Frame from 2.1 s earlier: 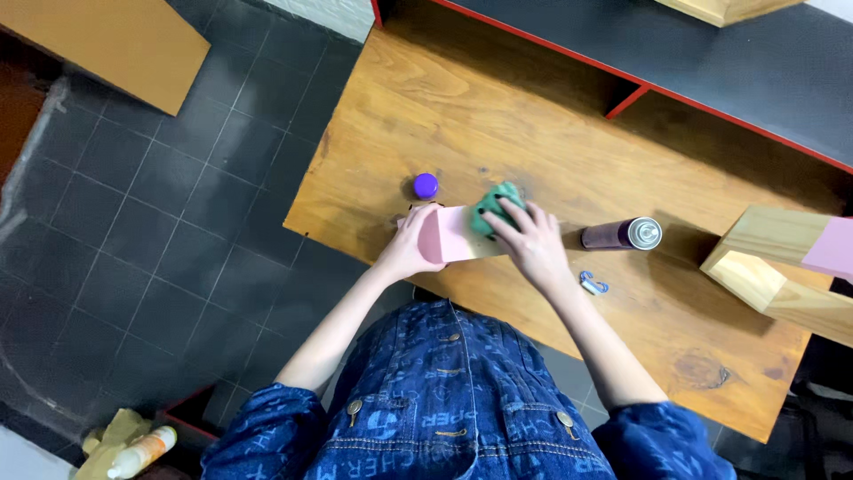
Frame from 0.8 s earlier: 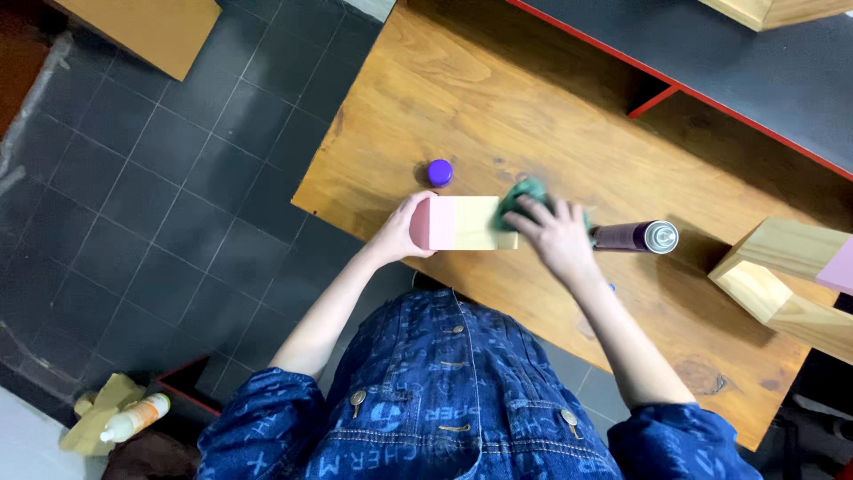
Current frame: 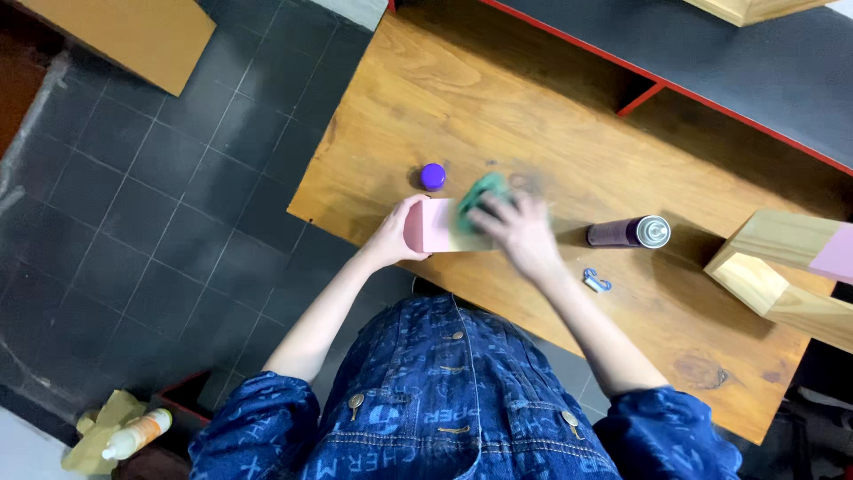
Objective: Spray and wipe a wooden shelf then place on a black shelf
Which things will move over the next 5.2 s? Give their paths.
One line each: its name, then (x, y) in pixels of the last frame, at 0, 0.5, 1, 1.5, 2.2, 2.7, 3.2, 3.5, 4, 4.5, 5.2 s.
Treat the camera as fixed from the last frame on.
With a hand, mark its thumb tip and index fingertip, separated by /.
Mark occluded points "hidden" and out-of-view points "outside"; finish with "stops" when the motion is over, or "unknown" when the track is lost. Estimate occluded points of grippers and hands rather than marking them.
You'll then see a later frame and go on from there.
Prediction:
green cloth: (482, 201) (540, 220) (538, 208) (451, 214) (459, 222) (455, 190) (521, 204) (459, 211) (531, 200) (534, 204) (481, 242)
left hand: (427, 260)/(424, 197) (468, 262)/(475, 192) (458, 254)/(464, 193) (428, 258)/(424, 198) (427, 258)/(420, 199) (426, 258)/(418, 198) (427, 258)/(420, 199) (427, 255)/(418, 195) (467, 263)/(472, 188) (446, 256)/(445, 195) (424, 260)/(414, 201)
right hand: (490, 227)/(471, 215) (540, 244)/(532, 225) (539, 233)/(529, 213) (453, 236)/(439, 226) (466, 248)/(449, 238) (461, 212)/(446, 203) (521, 231)/(508, 215) (464, 235)/(447, 224) (528, 222)/(518, 202) (533, 230)/(522, 207) (487, 266)/(470, 254)

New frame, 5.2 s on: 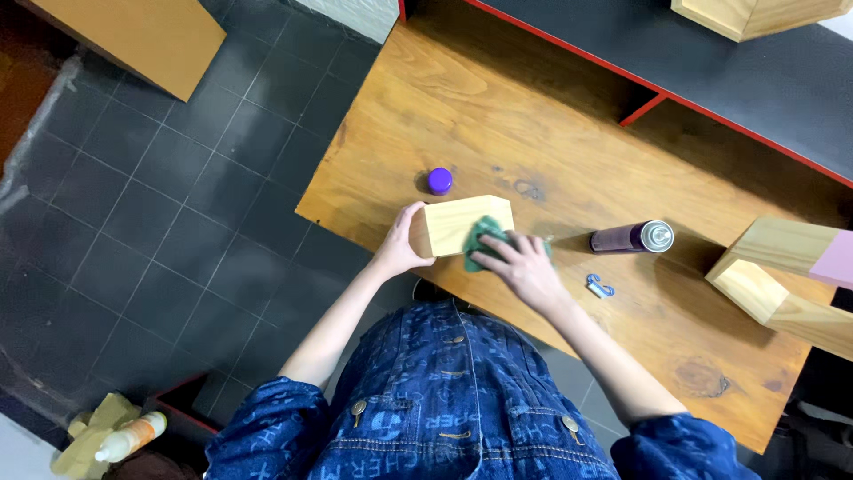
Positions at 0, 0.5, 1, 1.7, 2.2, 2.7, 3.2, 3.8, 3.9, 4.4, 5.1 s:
small pink and wood polygon shelf: (461, 227) (457, 227) (460, 225) (463, 207) (483, 177) (503, 187) (567, 180) outside outside outside outside
green cloth: (488, 244) (494, 190) (513, 251) (512, 278) (521, 281) stops
left hand: (431, 261)/(422, 203) (430, 259)/(422, 201) (431, 259)/(420, 202) (436, 237)/(409, 185) (443, 212)/(440, 179) (454, 232)/(452, 203) (510, 226)/(516, 195) (808, 130)/(816, 60) (840, 119)/(844, 61) outside outside
right hand: (494, 267)/(477, 255) (493, 211)/(479, 197) (518, 257)/(509, 238) (515, 258)/(513, 244) (517, 209)/(561, 180) (557, 216)/(587, 148) (641, 239)/(734, 174) outside outside outside outside

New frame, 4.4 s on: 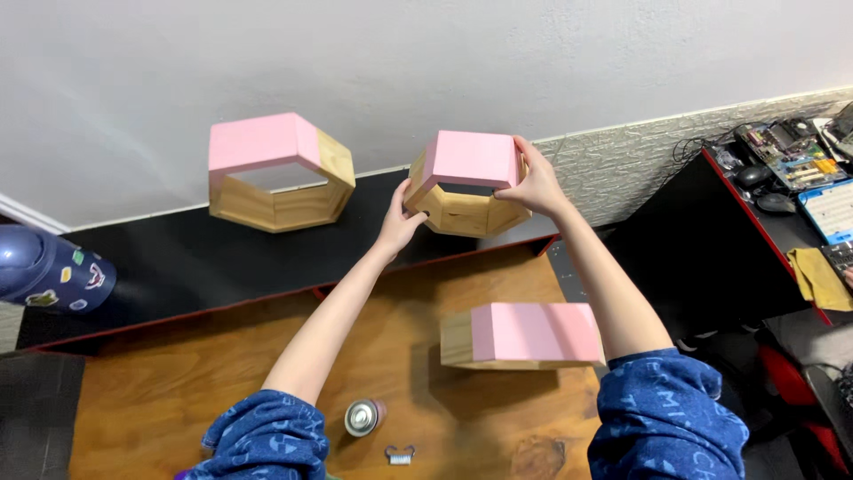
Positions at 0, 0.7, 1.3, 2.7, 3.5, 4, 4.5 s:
small pink and wood polygon shelf: (468, 184) (490, 161) (498, 154) (504, 159) stops
medium pink and wood polygon shelf: (280, 172) (280, 172) (280, 172) (340, 170) (367, 159) (374, 176) (374, 176)
left hand: (426, 213)/(410, 176) (455, 183)/(440, 150) (427, 222)/(425, 185) (365, 243)/(356, 219) (390, 234)/(381, 211) (462, 327)/(459, 273) (484, 367)/(485, 307)
right hand: (498, 196)/(513, 137) (520, 167)/(532, 117) (506, 154)/(530, 106) (404, 213)/(388, 204) (429, 204)/(413, 195) (496, 270)/(484, 251) (542, 368)/(526, 302)

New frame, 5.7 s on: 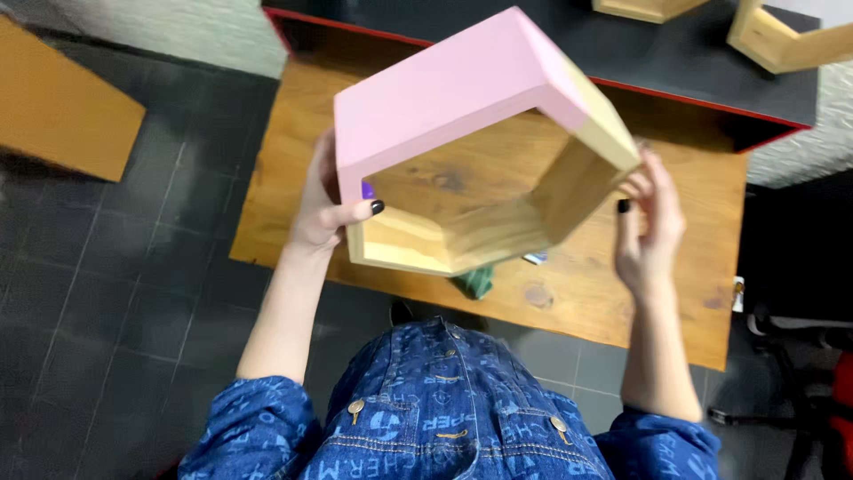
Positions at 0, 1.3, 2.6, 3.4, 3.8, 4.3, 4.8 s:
large pink and wood polygon shelf: (480, 149) (403, 217) (411, 206) (408, 206) (411, 194) (416, 199) (421, 201)
purple spray can: (536, 208) (536, 208) (486, 248) (555, 209) (538, 220) (507, 248) (457, 200)
left hand: (381, 209)/(352, 123) (380, 250)/(337, 207) (387, 233)/(343, 196) (380, 232)/(338, 195) (389, 231)/(346, 189) (397, 242)/(356, 200) (403, 252)/(366, 203)
right hand: (626, 197)/(644, 155) (522, 257)/(535, 243) (486, 218)/(525, 189) (600, 208)/(635, 219) (571, 201)/(616, 196) (508, 225)/(526, 178) (451, 230)/(422, 175)

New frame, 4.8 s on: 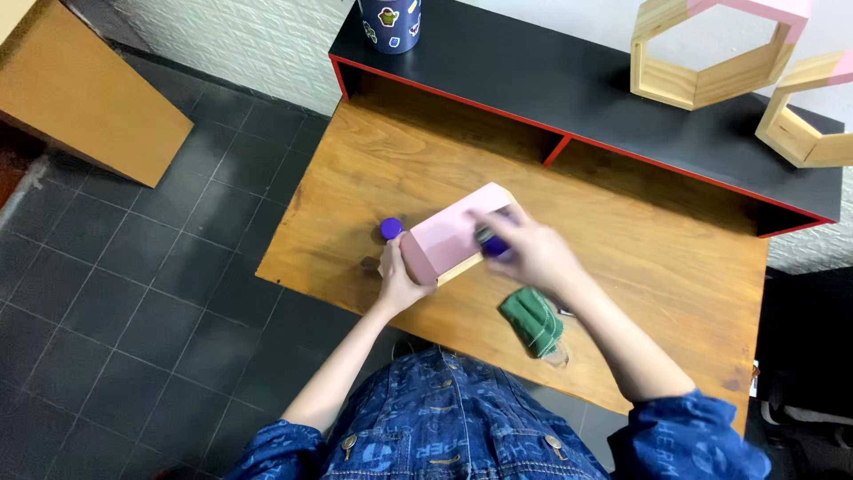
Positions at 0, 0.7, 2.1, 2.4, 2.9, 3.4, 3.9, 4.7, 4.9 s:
large pink and wood polygon shelf: (457, 236) (453, 239) (414, 230) (374, 205) (345, 194) (316, 188) (315, 159) (324, 147) (321, 157)
purple spray can: (504, 241) (544, 236) (574, 293) (562, 238) (492, 224) (464, 217) (422, 274) (425, 294) (431, 288)
left hand: (434, 283)/(404, 230) (417, 281)/(399, 219) (354, 264)/(340, 229) (337, 246)/(333, 220) (308, 247)/(319, 230) (289, 251)/(311, 239) (294, 242)/(315, 234) (300, 230)/(318, 231) (299, 237)/(310, 241)
right hand: (490, 269)/(470, 212) (505, 247)/(489, 206) (553, 281)/(561, 242) (534, 236)/(535, 185) (449, 224)/(441, 162) (434, 225)/(425, 168) (391, 288)/(376, 265) (401, 305)/(387, 286) (413, 306)/(408, 279)

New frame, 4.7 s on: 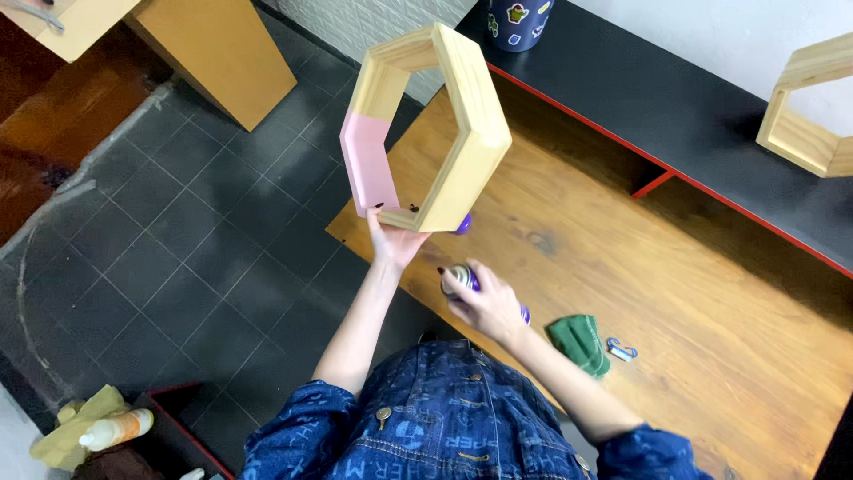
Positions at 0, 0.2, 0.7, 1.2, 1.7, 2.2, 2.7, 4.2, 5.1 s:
large pink and wood polygon shelf: (425, 129) (418, 138) (459, 181) (479, 202) (452, 181) (465, 169) (477, 201) (441, 210) (452, 193)
purple spray can: (480, 292) (487, 288) (478, 272) (503, 168) (579, 240) (481, 299) (551, 289) (522, 151) (498, 278)
left hand: (383, 201)/(397, 206) (379, 206)/(386, 214) (406, 228)/(385, 204) (416, 242)/(402, 215) (390, 226)/(376, 201) (400, 220)/(389, 199) (433, 263)/(398, 192) (386, 256)/(402, 262) (401, 234)/(417, 240)
right hand: (455, 295)/(449, 274) (467, 300)/(470, 272) (451, 283)/(447, 251) (480, 174)/(479, 122) (549, 239)/(551, 193) (448, 300)/(430, 267) (521, 286)/(526, 236) (479, 158)/(461, 113) (453, 297)/(426, 269)

